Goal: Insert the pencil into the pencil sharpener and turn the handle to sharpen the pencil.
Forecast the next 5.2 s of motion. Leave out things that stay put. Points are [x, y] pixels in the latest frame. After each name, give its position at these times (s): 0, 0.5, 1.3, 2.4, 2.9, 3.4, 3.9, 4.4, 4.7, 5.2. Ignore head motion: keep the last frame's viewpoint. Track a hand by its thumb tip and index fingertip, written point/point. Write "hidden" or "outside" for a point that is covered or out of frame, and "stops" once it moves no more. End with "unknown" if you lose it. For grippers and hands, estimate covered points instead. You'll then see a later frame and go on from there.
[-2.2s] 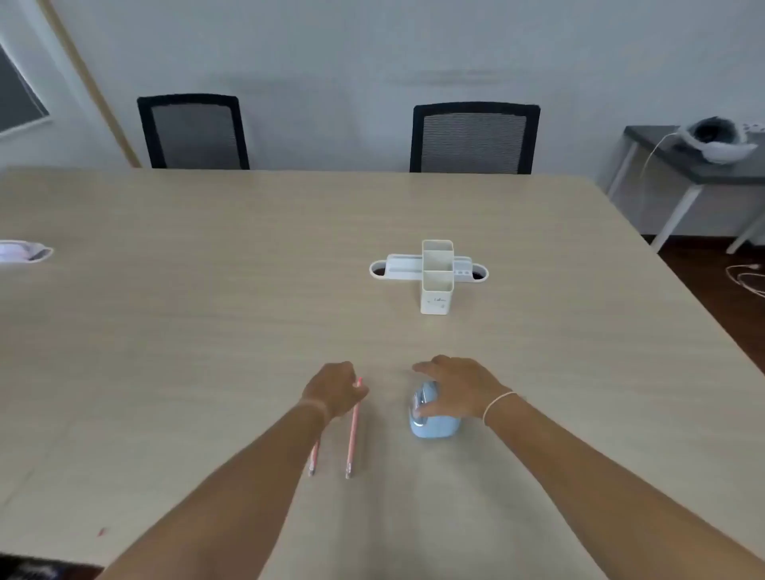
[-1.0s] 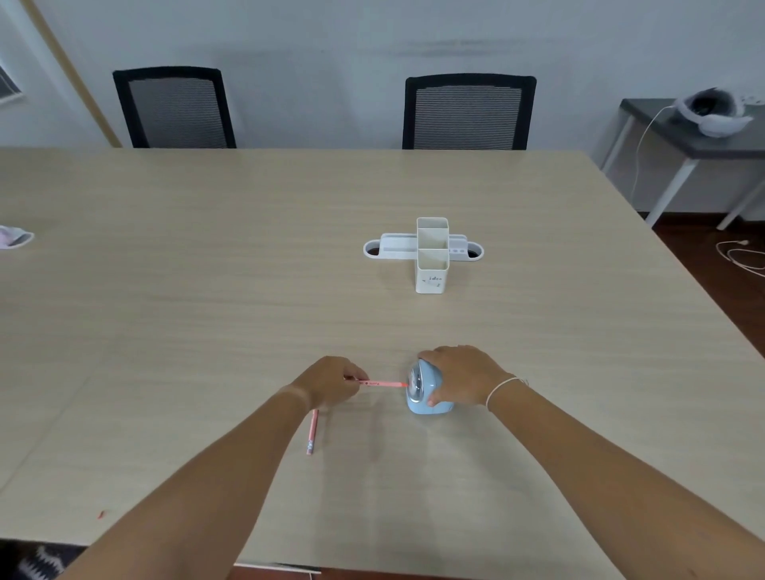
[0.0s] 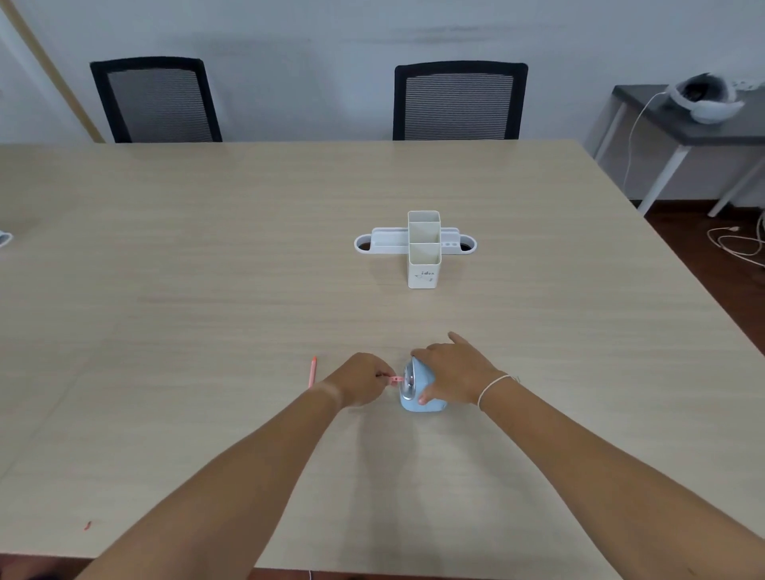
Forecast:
pink pencil: [387, 379] [397, 380] [371, 378] stops
light blue hand-crank pencil sharpener: [424, 385] [425, 385] [435, 384] [437, 386] stops
left hand: [382, 376]/[390, 385] [389, 379]/[399, 366] [438, 404]/[434, 358] [438, 408]/[436, 367] stops
right hand: [416, 397]/[414, 361] [412, 393]/[413, 334] [468, 386]/[466, 392] [469, 355]/[463, 359] [470, 357]/[461, 357] [471, 365]/[461, 364] [473, 366]/[464, 366] [471, 362]/[463, 364] [477, 412]/[464, 412] [476, 420]/[466, 426]

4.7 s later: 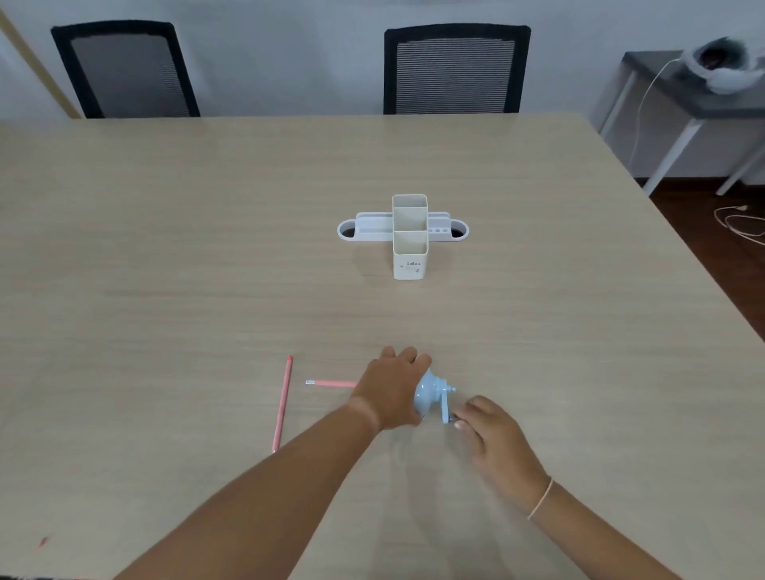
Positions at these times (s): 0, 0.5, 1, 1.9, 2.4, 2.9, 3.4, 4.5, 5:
right hand: [460, 422]/[445, 422] [459, 427]/[449, 432] [460, 423]/[449, 424] [457, 370]/[445, 368] [457, 373]/[446, 375] [456, 380]/[445, 383] [453, 385]/[448, 391] [461, 411]/[464, 419] [457, 424]/[470, 433]

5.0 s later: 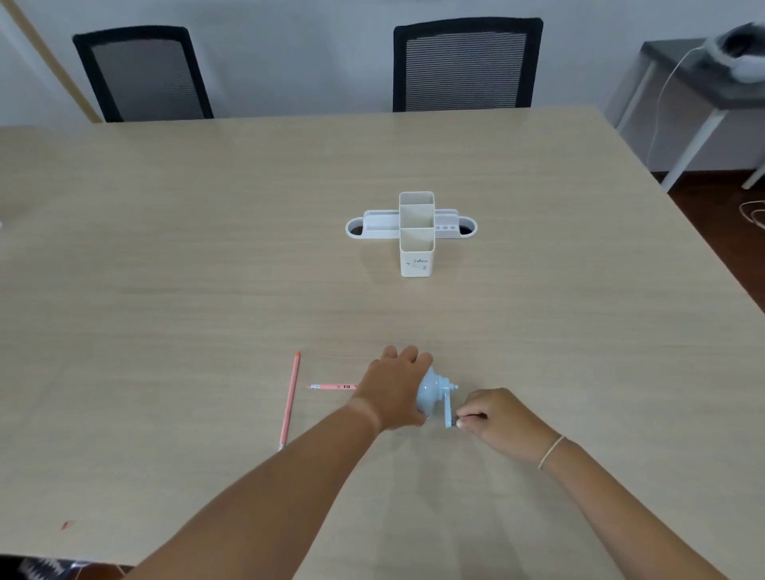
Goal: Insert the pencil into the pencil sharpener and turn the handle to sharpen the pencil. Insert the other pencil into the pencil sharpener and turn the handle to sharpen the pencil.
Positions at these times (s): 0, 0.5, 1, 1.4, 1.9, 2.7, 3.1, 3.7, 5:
pink pencil: [347, 386] [347, 386] [347, 386] [347, 386] [356, 386] [315, 374] [339, 408] [341, 419] [341, 419]
light blue hand-crank pencil sharpener: [422, 391] [423, 391] [423, 392] [414, 391] [403, 397] stops
left hand: [420, 415]/[421, 369] [422, 416]/[420, 371] [421, 416]/[420, 369] [432, 414]/[423, 337] [357, 384]/[362, 386] [316, 380]/[314, 394] [338, 411]/[341, 408] [323, 389]/[320, 386] [299, 400]/[304, 384]
right hand: [461, 421]/[475, 430] [457, 387]/[457, 400] [469, 368]/[456, 373] [458, 360]/[451, 349] [401, 391]/[388, 364] [394, 400]/[392, 384] [394, 405]/[392, 378] [394, 403]/[390, 376] [390, 402]/[387, 372]

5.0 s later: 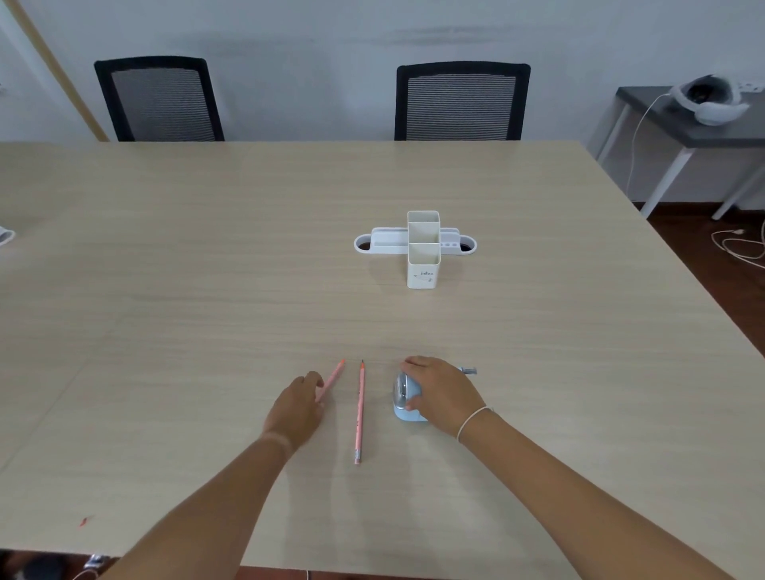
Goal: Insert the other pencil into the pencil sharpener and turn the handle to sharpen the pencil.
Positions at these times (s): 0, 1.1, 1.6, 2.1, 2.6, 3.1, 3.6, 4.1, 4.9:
pink pencil: [316, 399] [356, 390] [366, 386] [380, 385] [358, 386] stops
light blue hand-crank pencil sharpener: [416, 395] [416, 394] [417, 394] [417, 393] [430, 389] stops
left hand: [316, 400]/[319, 385] [336, 388]/[355, 389] [362, 383]/[368, 391] [378, 383]/[383, 391] [447, 419]/[443, 355] [435, 412]/[430, 366] stops
right hand: [405, 399]/[402, 372] [406, 400]/[406, 370] [408, 403]/[405, 378] [405, 400]/[399, 359] [479, 355]/[466, 338] [474, 422]/[472, 422] [466, 374]/[462, 377] [465, 360]/[459, 363] [470, 430]/[467, 434]

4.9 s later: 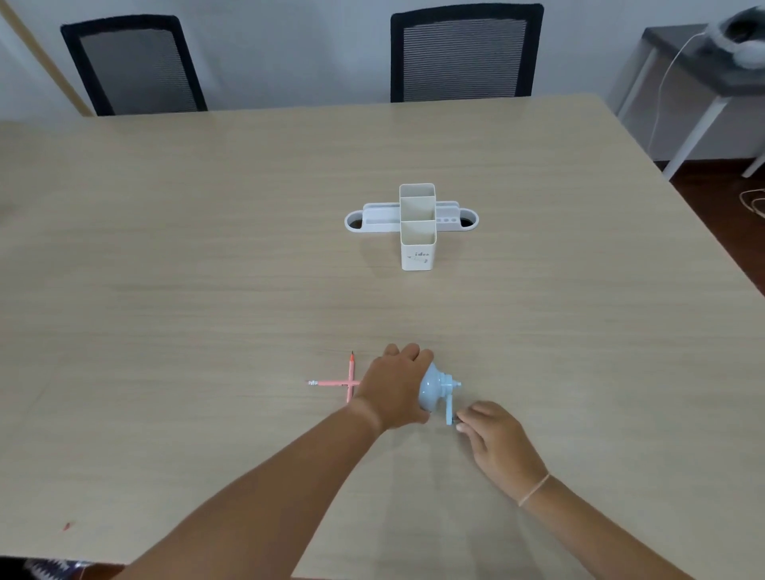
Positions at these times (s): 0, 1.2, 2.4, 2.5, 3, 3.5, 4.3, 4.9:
right hand: [465, 428]/[462, 433] [468, 395]/[460, 403] [467, 381]/[457, 387] [467, 354]/[454, 352] [468, 356]/[454, 356] [467, 367]/[455, 370] [464, 421]/[452, 424] [466, 360]/[454, 361]

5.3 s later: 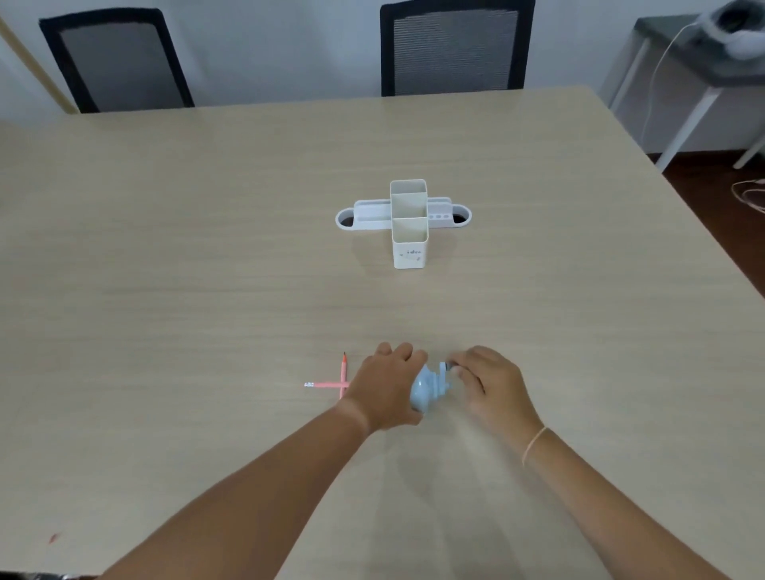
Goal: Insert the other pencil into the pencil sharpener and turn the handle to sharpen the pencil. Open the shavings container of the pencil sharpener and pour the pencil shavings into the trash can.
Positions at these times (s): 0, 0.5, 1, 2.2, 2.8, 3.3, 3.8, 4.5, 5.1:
pink pencil: [337, 385] [337, 385] [337, 385] [337, 385] [357, 391] [343, 388] [287, 385] [313, 414] [314, 448]
light blue hand-crank pencil sharpener: [416, 389] [417, 388] [417, 387] [413, 385] [399, 392] stops
left hand: [418, 414]/[416, 368] [418, 412]/[417, 365] [417, 412]/[415, 367] [426, 416]/[430, 336] [362, 387]/[365, 378] [346, 377]/[350, 376] [287, 380]/[288, 382] [310, 408]/[316, 408] [359, 359]/[361, 351]
right hand: [458, 365]/[447, 369] [458, 357]/[449, 358] [458, 369]/[450, 374] [460, 353]/[453, 336] [389, 397]/[381, 352] [387, 397]/[383, 360] [392, 396]/[386, 366] [391, 398]/[389, 372] [434, 422]/[430, 393]

